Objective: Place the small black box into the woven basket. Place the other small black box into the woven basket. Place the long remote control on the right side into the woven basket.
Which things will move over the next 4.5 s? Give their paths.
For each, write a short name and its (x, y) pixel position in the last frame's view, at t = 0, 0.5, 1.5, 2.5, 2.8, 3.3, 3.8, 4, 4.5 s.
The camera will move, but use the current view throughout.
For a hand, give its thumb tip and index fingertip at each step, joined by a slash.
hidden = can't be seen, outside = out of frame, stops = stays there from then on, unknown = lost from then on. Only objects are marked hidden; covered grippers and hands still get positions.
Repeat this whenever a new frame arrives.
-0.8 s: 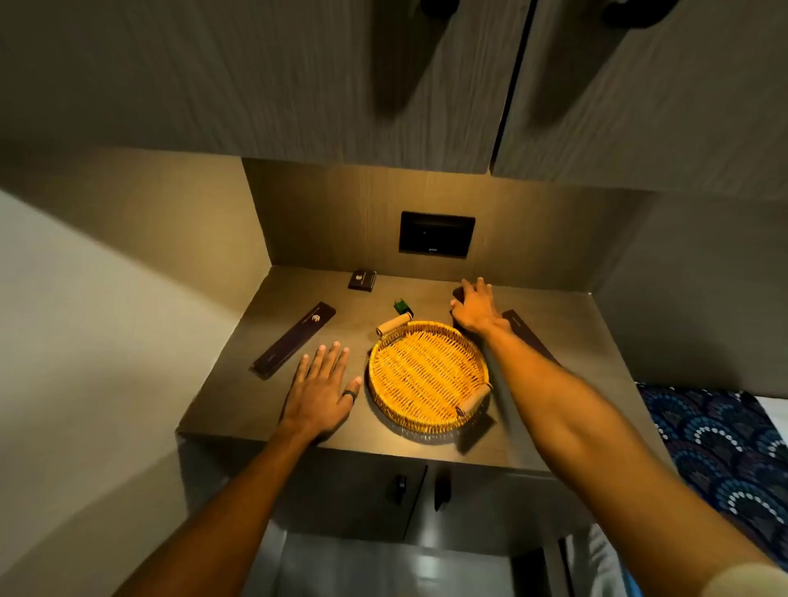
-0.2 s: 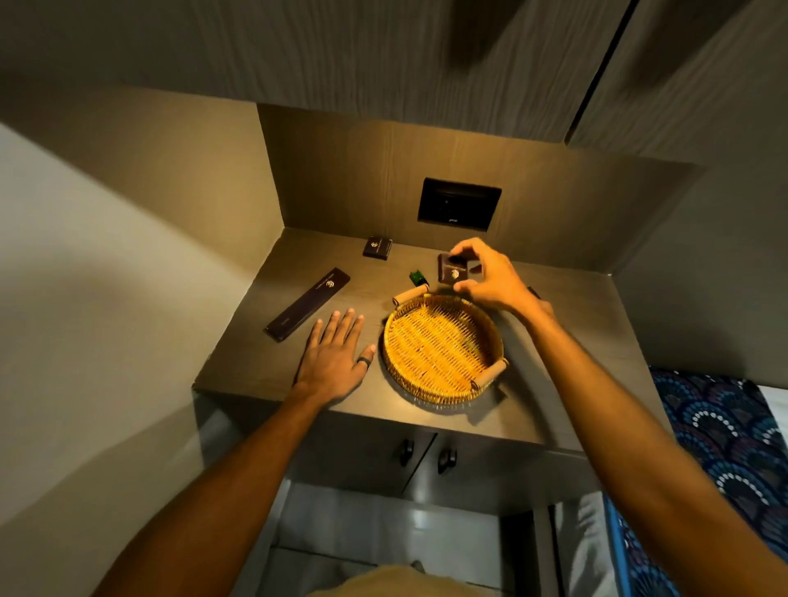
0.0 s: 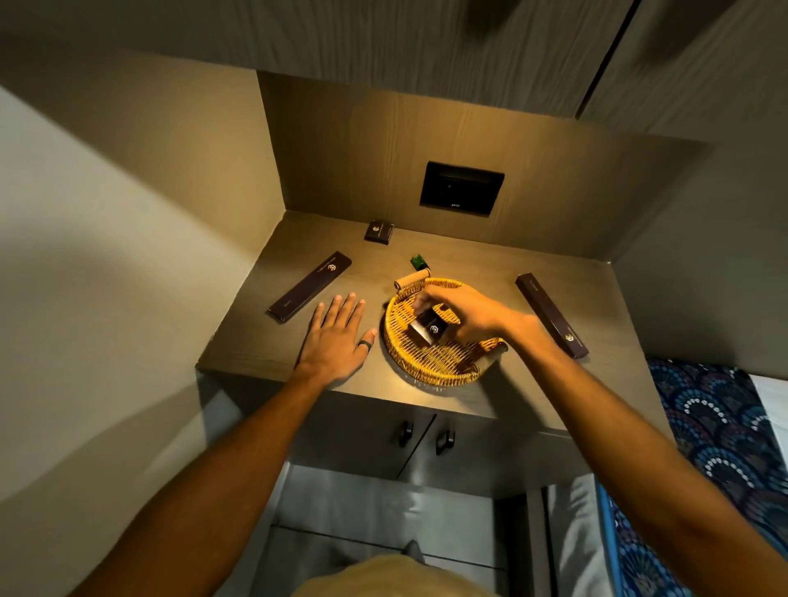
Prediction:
small black box: (428, 326) (417, 341) stops
small black box: (379, 231) (379, 231) (373, 229) (442, 319) (439, 326) stops
long dark remote-like box: (550, 315) (550, 315) (550, 315) (550, 315) (550, 315) (550, 315) (548, 312) (556, 314) (483, 334)
right hand: (452, 339)/(422, 307) (438, 357)/(406, 316) (373, 252)/(381, 225) (465, 330)/(434, 307) (460, 337)/(432, 312) (457, 333)/(432, 296) (536, 329)/(566, 316) (557, 328)/(563, 316) (519, 327)/(490, 310)

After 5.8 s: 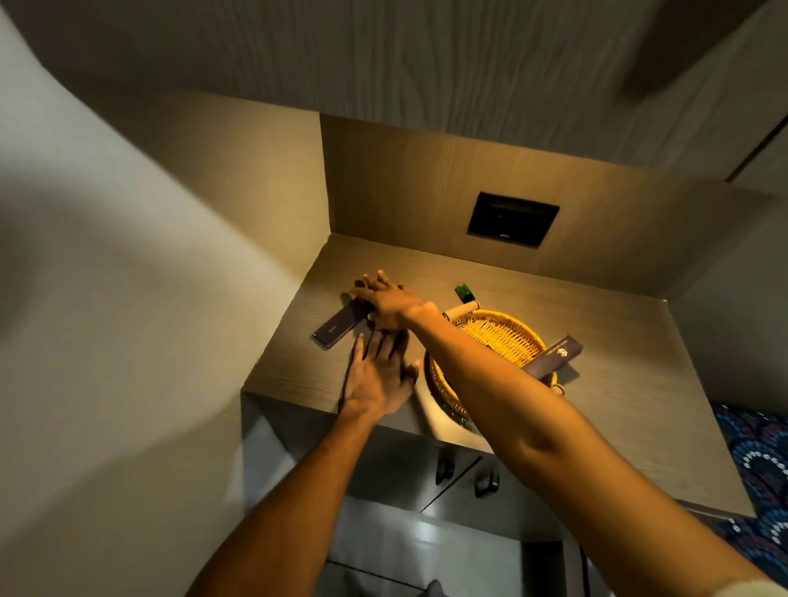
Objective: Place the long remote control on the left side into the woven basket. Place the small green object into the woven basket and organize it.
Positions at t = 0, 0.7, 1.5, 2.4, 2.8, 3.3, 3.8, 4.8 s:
long dark remote-like box: (352, 314) (463, 278) (480, 328) stops
small green bottle: (464, 293) (464, 293) (464, 293) (488, 278) (502, 269) (513, 333) (515, 328) (512, 339)
left hand: (415, 363)/(402, 328) (415, 361)/(404, 329) (412, 353)/(402, 322) (415, 358)/(405, 326) (416, 359)/(405, 328) (416, 360)/(405, 328) (415, 360)/(405, 328) (457, 333)/(459, 297)
right hand: (375, 321)/(356, 289) (487, 300)/(474, 263) (498, 327)/(477, 301) (455, 297)/(464, 285) (499, 277)/(501, 265) (524, 354)/(510, 322) (528, 351)/(519, 312) (538, 381)/(566, 349)

